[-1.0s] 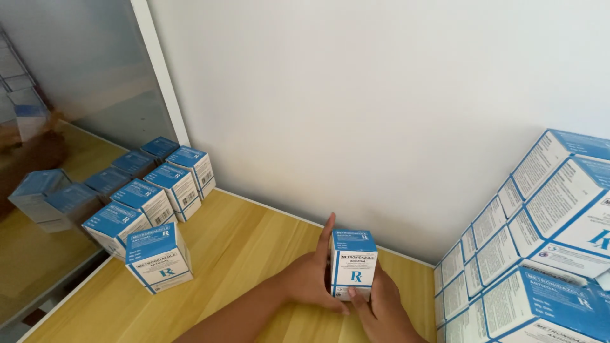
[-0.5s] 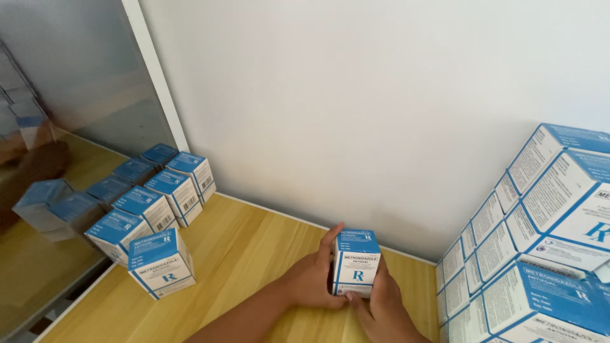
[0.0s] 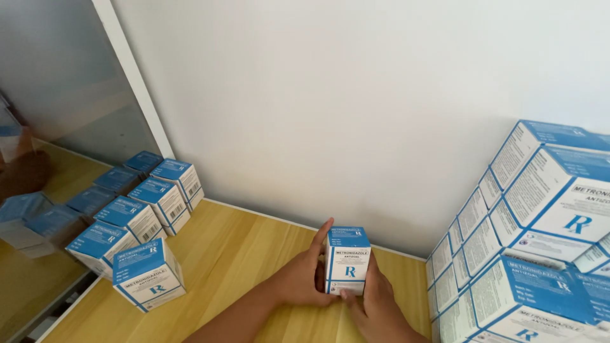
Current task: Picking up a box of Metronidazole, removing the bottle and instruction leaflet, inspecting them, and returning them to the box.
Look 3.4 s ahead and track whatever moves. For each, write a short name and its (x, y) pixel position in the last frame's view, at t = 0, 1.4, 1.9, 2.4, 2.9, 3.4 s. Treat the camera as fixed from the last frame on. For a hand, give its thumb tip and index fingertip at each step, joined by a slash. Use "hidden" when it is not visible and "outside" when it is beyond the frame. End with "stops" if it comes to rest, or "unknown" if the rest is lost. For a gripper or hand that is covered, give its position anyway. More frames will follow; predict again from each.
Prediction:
left hand: (336, 299)/(327, 218) (338, 303)/(323, 217) (335, 284)/(314, 210) (341, 291)/(325, 220) stops
right hand: (345, 291)/(363, 244) (349, 294)/(364, 244) (350, 290)/(360, 245) (344, 296)/(354, 253) (340, 299)/(350, 246) (345, 294)/(367, 246)

